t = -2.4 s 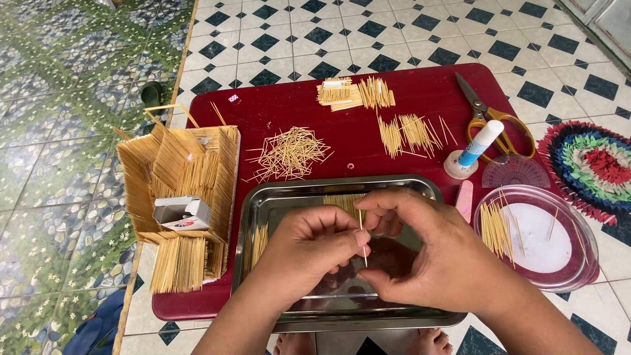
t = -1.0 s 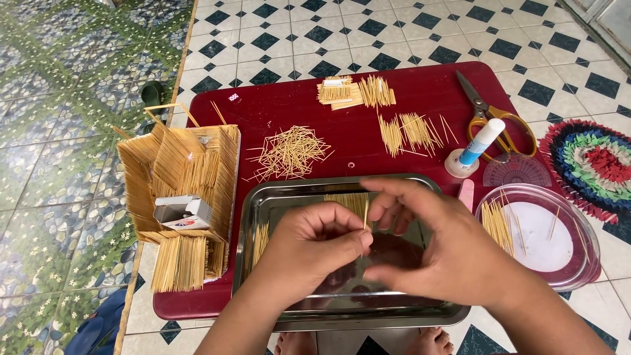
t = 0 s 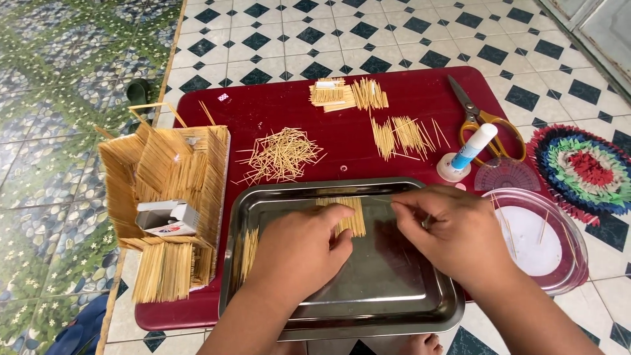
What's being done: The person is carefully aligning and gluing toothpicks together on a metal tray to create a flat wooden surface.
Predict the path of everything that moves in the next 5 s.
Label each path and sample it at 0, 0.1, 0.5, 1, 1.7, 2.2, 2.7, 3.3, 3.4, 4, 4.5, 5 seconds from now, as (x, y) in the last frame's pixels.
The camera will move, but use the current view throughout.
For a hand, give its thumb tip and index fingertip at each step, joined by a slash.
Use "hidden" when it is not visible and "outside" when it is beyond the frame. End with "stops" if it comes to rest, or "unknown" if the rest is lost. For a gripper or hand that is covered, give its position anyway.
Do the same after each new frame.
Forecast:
wooden toothpick: (382, 201) (378, 200) (367, 204) (363, 205) hidden hidden hidden hidden hidden hidden hidden hidden
left hand: (345, 234)/(351, 216) (345, 231)/(353, 210) (351, 232)/(356, 211) (350, 239)/(364, 211) (346, 241)/(363, 213) (345, 241)/(363, 212) (345, 242)/(362, 213) (342, 242)/(356, 208) (340, 241)/(356, 210) (343, 243)/(353, 210) stops
right hand: (398, 207)/(395, 200) (392, 209)/(391, 202) (375, 221)/(376, 218) (372, 228)/(379, 225) (369, 229)/(379, 228) (369, 232)/(374, 224) (369, 234)/(373, 223) (368, 232)/(370, 224) (368, 232)/(375, 227) (367, 231)/(377, 229) (369, 235)/(375, 230) (379, 220)/(361, 196)

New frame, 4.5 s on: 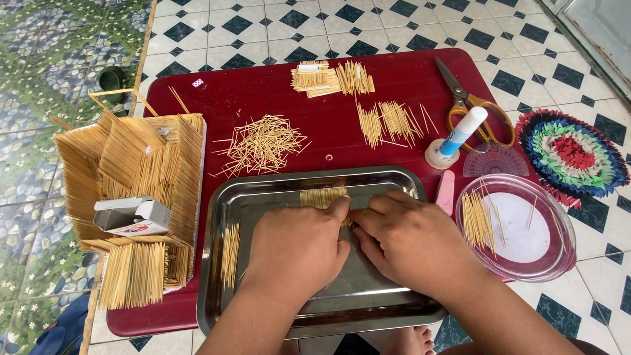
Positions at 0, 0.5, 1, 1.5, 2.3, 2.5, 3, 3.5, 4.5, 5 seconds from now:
left hand: (330, 235)/(336, 207) (328, 236)/(337, 205) (331, 248)/(347, 218) (333, 253)/(340, 234) (334, 255)/(338, 251) (335, 254)/(337, 247) (334, 254)/(330, 264) (336, 255)/(334, 261) (334, 255)/(335, 257) (335, 253)/(342, 248)
right hand: (357, 228)/(363, 223) (367, 213)/(348, 187) (370, 211)/(346, 190) (367, 212)/(351, 196) (370, 208)/(349, 185) (367, 211)/(347, 188) (368, 210)/(352, 194) (368, 210)/(351, 199) (368, 211)/(354, 192) (368, 213)/(354, 193)

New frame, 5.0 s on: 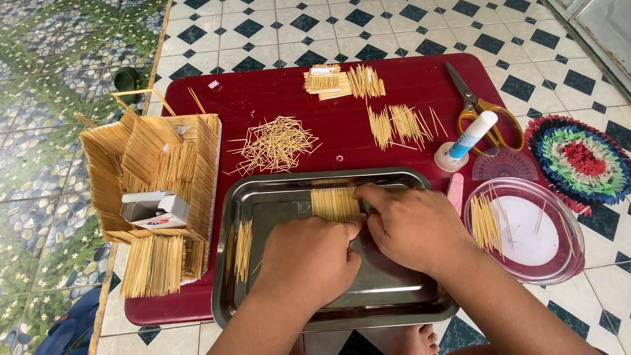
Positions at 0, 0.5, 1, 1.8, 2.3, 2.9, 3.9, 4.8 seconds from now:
left hand: (344, 251)/(351, 247) (343, 252)/(349, 249) (341, 253)/(347, 253) (345, 247)/(346, 247) (342, 249)/(347, 248) (288, 222)/(281, 249) (234, 260)/(237, 250) (241, 259)/(227, 254)
right hand: (377, 213)/(363, 194) (377, 216)/(370, 204) (379, 218)/(372, 215) (374, 210)/(359, 193) (378, 212)/(358, 193) (394, 205)/(370, 184) (398, 206)/(377, 191) (399, 205)/(379, 191)

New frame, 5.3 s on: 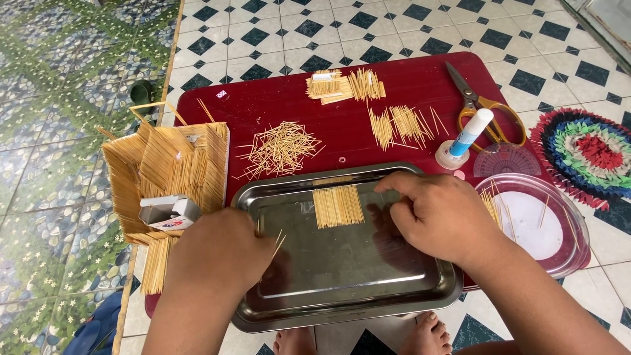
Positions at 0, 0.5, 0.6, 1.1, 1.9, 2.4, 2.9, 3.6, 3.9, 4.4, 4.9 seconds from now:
wooden toothpick: (278, 246) (352, 209) (357, 210) (366, 214) (375, 207) (389, 192) (375, 187) (367, 195) (364, 196) (360, 194) hidden
left hand: (262, 240)/(248, 260) (343, 231)/(351, 232) (351, 226)/(355, 232) (360, 230)/(363, 241) (355, 222)/(357, 233) (351, 264)/(311, 191) (350, 242)/(327, 191) (355, 233)/(354, 203) (362, 232)/(358, 200) (347, 239)/(362, 197) (345, 240)/(362, 197)
right hand: (402, 203)/(381, 189) (371, 214)/(352, 192) (367, 217)/(355, 200) (378, 190)/(380, 205) (393, 196)/(393, 204) (409, 183)/(411, 192) (386, 195)/(382, 187) (376, 219)/(371, 203) (374, 220)/(370, 208) stops

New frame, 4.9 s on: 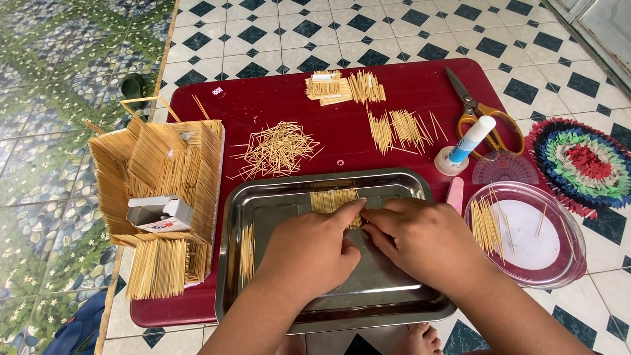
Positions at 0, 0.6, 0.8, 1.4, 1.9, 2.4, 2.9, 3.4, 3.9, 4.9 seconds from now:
left hand: (343, 245)/(360, 202) (341, 246)/(359, 204) (343, 245)/(358, 202) (342, 243)/(358, 202) (340, 247)/(356, 207) (341, 246)/(355, 209) (342, 246)/(354, 215) (344, 259)/(356, 229) (345, 259)/(360, 223) (346, 260)/(360, 224)
right hand: (371, 227)/(370, 215) (370, 226)/(371, 218) (370, 226)/(370, 216) (369, 227)/(368, 216) (375, 226)/(368, 223) (380, 222)/(367, 211) (381, 214)/(359, 195) (375, 214)/(357, 190) (373, 213)/(361, 191) (378, 218)/(365, 205)

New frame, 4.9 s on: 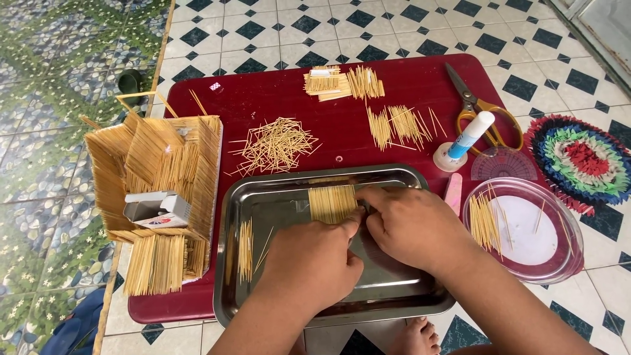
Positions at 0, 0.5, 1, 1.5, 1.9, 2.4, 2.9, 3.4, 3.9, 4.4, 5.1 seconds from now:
left hand: (344, 255)/(358, 219) (344, 255)/(357, 213) (341, 256)/(356, 221) (342, 257)/(355, 222) (344, 257)/(357, 217) (344, 258)/(349, 237) (344, 257)/(352, 232) (343, 257)/(358, 220) (344, 258)/(354, 232) (346, 257)/(349, 239) (347, 257)/(340, 253)
right hand: (376, 213)/(363, 200) (374, 215)/(361, 199) (376, 216)/(358, 196) (375, 218)/(360, 209) (375, 216)/(360, 194) (371, 209)/(359, 185) (368, 212)/(355, 181) (372, 213)/(364, 199) (378, 216)/(368, 209) (369, 210)/(356, 182) (372, 217)/(370, 213)

